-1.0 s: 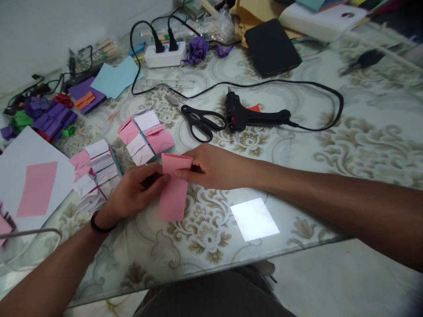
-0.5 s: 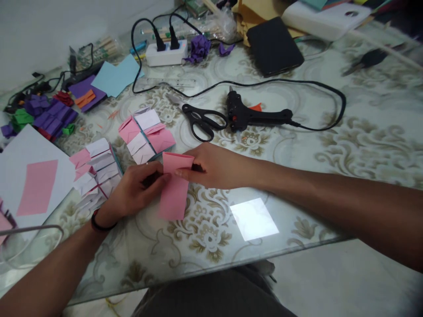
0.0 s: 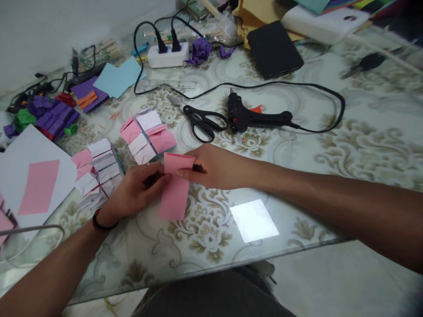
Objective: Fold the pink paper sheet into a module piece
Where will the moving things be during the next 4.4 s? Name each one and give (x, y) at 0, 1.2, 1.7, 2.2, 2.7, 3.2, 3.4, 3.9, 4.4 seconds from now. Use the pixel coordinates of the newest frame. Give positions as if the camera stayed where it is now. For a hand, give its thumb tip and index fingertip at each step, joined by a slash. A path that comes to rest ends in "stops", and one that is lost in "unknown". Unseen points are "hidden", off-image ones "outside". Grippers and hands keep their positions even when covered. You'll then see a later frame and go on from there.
folded pink paper sheet: (176, 186) (177, 186) (177, 185) (177, 183) (178, 182) (178, 181) (179, 180) (179, 178) (181, 173)
right hand: (177, 173)/(188, 177) (178, 174)/(191, 177) (178, 174)/(190, 177) (178, 174)/(197, 176) (179, 174)/(196, 176) (180, 172)/(196, 174) (180, 172)/(200, 175) (181, 172)/(206, 172) (182, 171)/(208, 171)

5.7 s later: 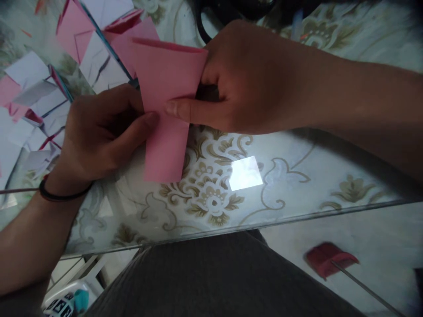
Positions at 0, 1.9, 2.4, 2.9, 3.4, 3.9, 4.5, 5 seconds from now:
folded pink paper sheet: (168, 110) (161, 135) (161, 135) (162, 130) (161, 130) (161, 130) (160, 136) (156, 138)
right hand: (167, 107)/(219, 97) (158, 110)/(182, 119) (160, 111)/(183, 121) (161, 112)/(190, 117) (162, 111)/(199, 111) (161, 110)/(195, 112) (162, 119)/(194, 120) (162, 119)/(192, 121)

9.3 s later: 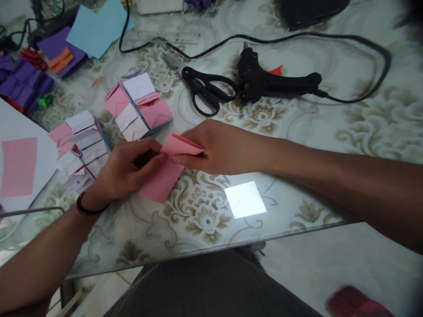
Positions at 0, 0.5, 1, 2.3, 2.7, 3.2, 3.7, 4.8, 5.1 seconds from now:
folded pink paper sheet: (169, 168) (169, 169) (168, 168) (171, 162) (172, 161) (173, 159) (168, 169) stops
right hand: (175, 159)/(194, 159) (175, 158)/(194, 158) (176, 159)/(193, 159) (177, 158)/(195, 157) (177, 158)/(202, 155) (177, 158)/(201, 155) (174, 158)/(195, 160) stops

